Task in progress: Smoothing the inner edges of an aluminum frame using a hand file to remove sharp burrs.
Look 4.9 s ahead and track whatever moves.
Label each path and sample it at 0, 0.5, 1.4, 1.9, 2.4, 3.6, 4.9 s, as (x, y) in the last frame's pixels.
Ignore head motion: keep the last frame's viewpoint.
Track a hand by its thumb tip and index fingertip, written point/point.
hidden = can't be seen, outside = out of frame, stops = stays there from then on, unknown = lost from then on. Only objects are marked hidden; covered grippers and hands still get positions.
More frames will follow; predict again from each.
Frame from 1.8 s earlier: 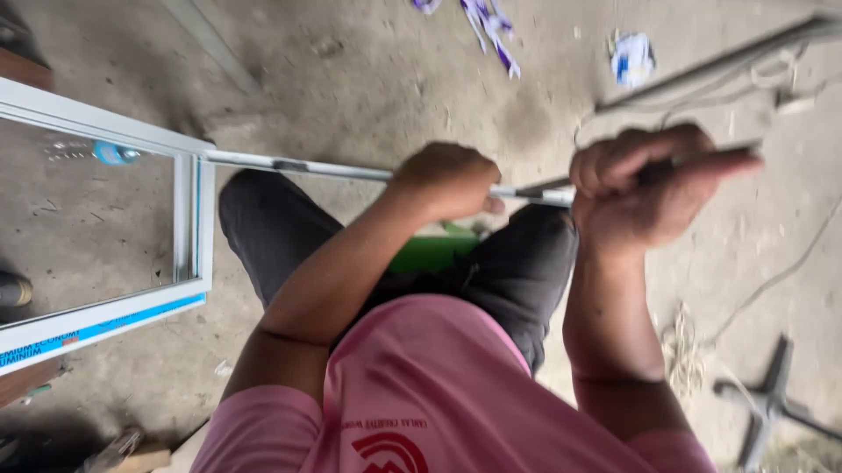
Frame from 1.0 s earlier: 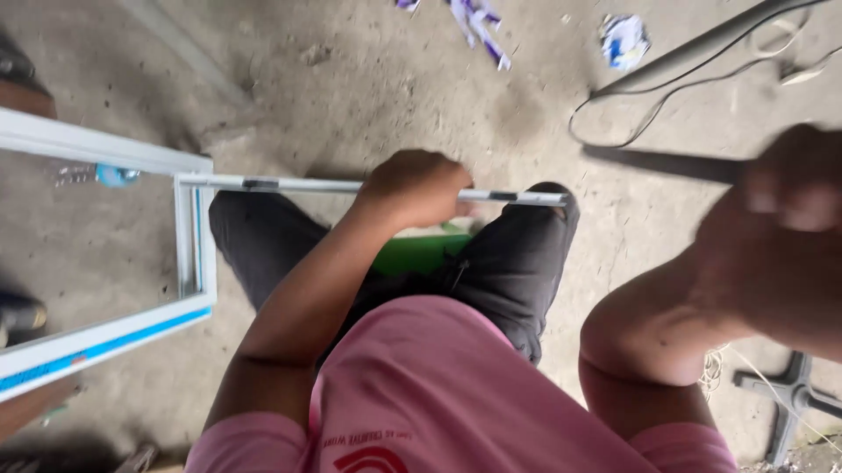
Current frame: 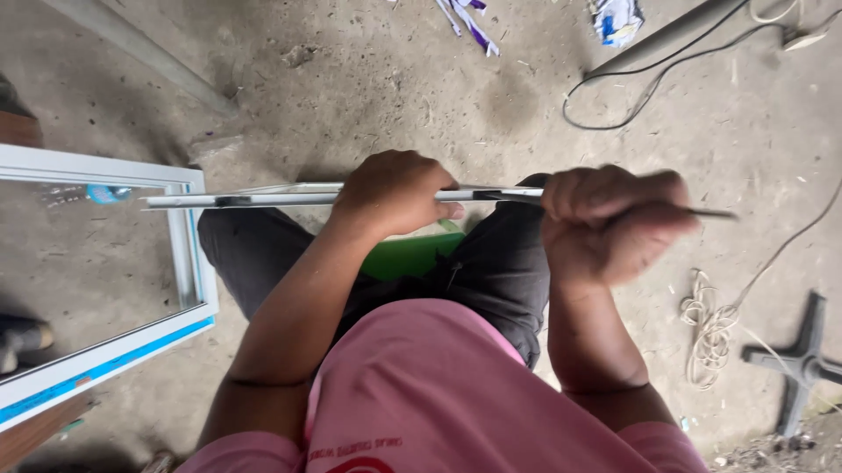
small aluminum window frame with glass: (329, 198) (337, 192) (326, 191) (321, 174) (330, 238) (324, 186) (320, 188)
dark metal hand file: (605, 204) (600, 190) (595, 202) (607, 168) (705, 261) (583, 168) (613, 173)
left hand: (457, 215)/(445, 200) (459, 212)/(451, 201) (458, 208)/(447, 194) (459, 196)/(434, 189) (451, 251)/(443, 236) (460, 198)/(454, 186) (458, 205)/(454, 189)
right hand: (681, 234)/(601, 215) (671, 209)/(593, 201) (643, 206)/(578, 200) (668, 164)/(589, 164) (815, 296)/(792, 304) (665, 189)/(577, 180) (682, 179)/(593, 174)

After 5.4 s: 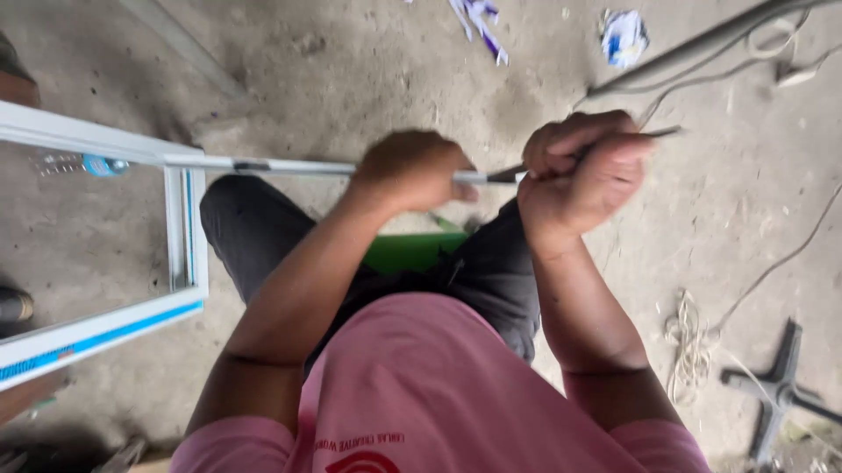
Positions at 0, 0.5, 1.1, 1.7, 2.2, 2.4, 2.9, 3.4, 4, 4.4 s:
small aluminum window frame with glass: (342, 169) (353, 167) (358, 156) (360, 158) (354, 159) (353, 154) (354, 151) (348, 151) (339, 153) (341, 145)
dark metal hand file: (581, 155) (604, 134) (607, 101) (635, 107) (603, 136) (611, 105) (603, 118) (503, 133) (508, 98) (503, 117)
left hand: (473, 194)/(459, 180) (454, 158)/(454, 143) (487, 147)/(472, 138) (486, 160)/(473, 151) (483, 154)/(469, 145) (483, 147)/(470, 142) (482, 149)/(469, 139) (488, 149)/(472, 134) (485, 151)/(464, 138) (483, 144)/(464, 136)
right hand: (669, 149)/(577, 152) (666, 127)/(583, 135) (676, 97)/(596, 108) (717, 104)/(615, 116) (668, 137)/(587, 138) (694, 106)/(606, 110) (687, 111)/(589, 123) (525, 91)/(506, 127) (523, 67)/(489, 111) (509, 90)/(507, 129)

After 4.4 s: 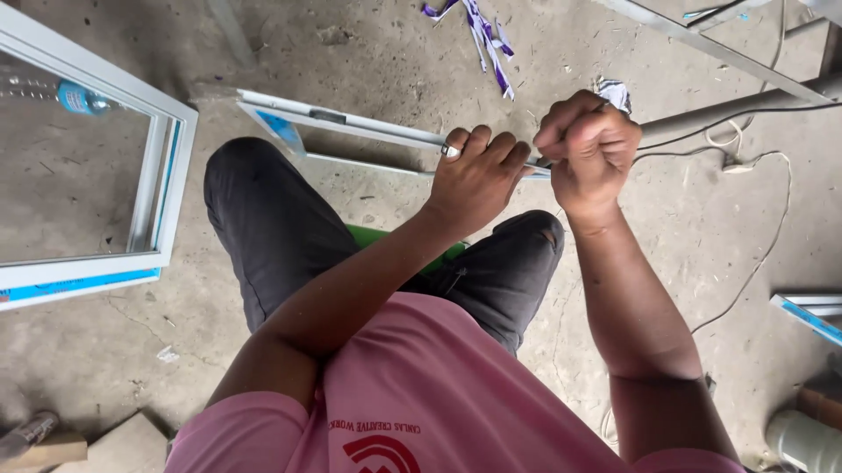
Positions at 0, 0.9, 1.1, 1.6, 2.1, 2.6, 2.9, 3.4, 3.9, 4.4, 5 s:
small aluminum window frame with glass: (395, 134) (407, 144) (407, 147) (408, 147) (413, 142) (409, 146) (411, 144) (406, 147) (403, 143) stops
dark metal hand file: (579, 138) (697, 180) (674, 174) (664, 160) (681, 172) (673, 172) (661, 158) (663, 161) (666, 172) (640, 163) (649, 155)
right hand: (595, 115)/(576, 150) (794, 212)/(702, 175) (754, 197)/(667, 172) (733, 166)/(645, 158) (743, 183)/(649, 177) (730, 176)/(663, 155) (724, 172)/(643, 167) (727, 170)/(649, 161) (725, 181)/(652, 165) (704, 181)/(638, 173) (716, 178)/(642, 160)

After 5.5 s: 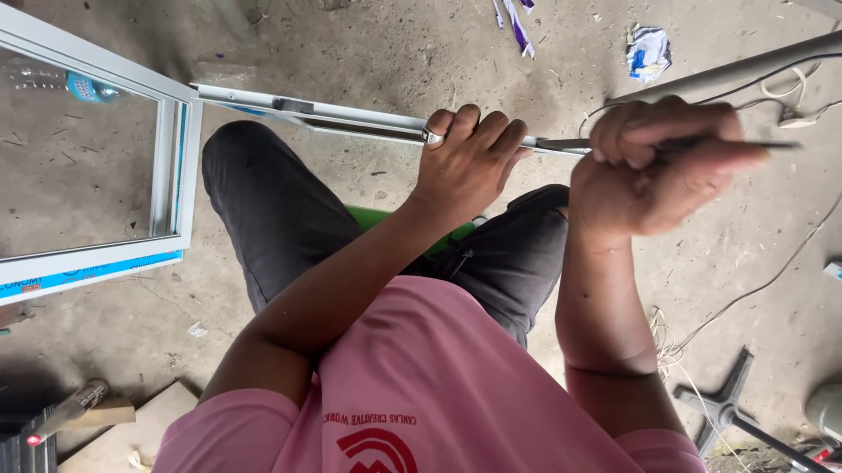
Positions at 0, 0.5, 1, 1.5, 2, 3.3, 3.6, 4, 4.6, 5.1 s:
small aluminum window frame with glass: (391, 122) (391, 118) (389, 128) (392, 158) (396, 180) (378, 164) stops
dark metal hand file: (664, 145) (674, 147) (656, 137) (708, 221) (674, 256) (586, 223) (596, 224) (588, 214) (644, 234) (596, 230)
left hand: (531, 143)/(512, 132) (530, 145)/(512, 132) (531, 147)/(515, 136) (518, 184)/(506, 172) (508, 209)/(493, 193) (491, 172)/(497, 179) (487, 169)/(495, 179) (491, 168)/(496, 176) (496, 172)/(494, 181) (490, 174)/(494, 182)
right hand: (732, 159)/(646, 139) (752, 170)/(669, 141) (747, 155)/(649, 141) (715, 240)/(684, 249) (810, 332)/(778, 332) (555, 243)/(631, 264) (559, 238)/(637, 262) (551, 236)/(622, 251) (790, 327)/(695, 263) (708, 302)/(611, 251)

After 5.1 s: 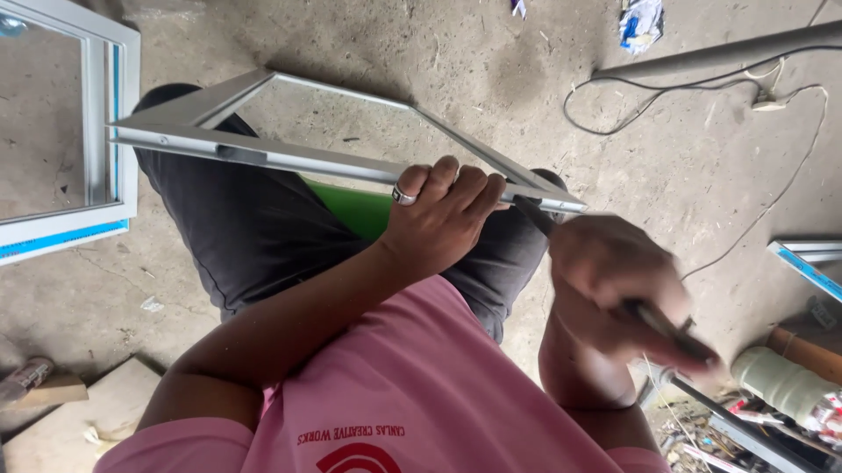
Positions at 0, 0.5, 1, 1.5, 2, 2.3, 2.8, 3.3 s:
small aluminum window frame with glass: (355, 166) (362, 160) (359, 161) (361, 165) (363, 166) (375, 165) (384, 160) (392, 150)
dark metal hand file: (608, 282) (619, 266) (608, 267) (601, 274) (684, 287) (712, 281) (689, 258) (710, 258)
left hand: (483, 183)/(486, 189) (491, 183)/(493, 184) (488, 179)/(490, 183) (483, 179)/(490, 185) (511, 195)/(491, 179) (519, 198)/(494, 179) (522, 185)/(497, 173) (526, 181)/(502, 174)
right hand: (735, 397)/(620, 305) (737, 385)/(630, 295) (718, 383)/(608, 291) (699, 387)/(599, 292) (841, 459)/(763, 374) outside/(732, 306) (809, 349)/(708, 280) (826, 364)/(727, 289)

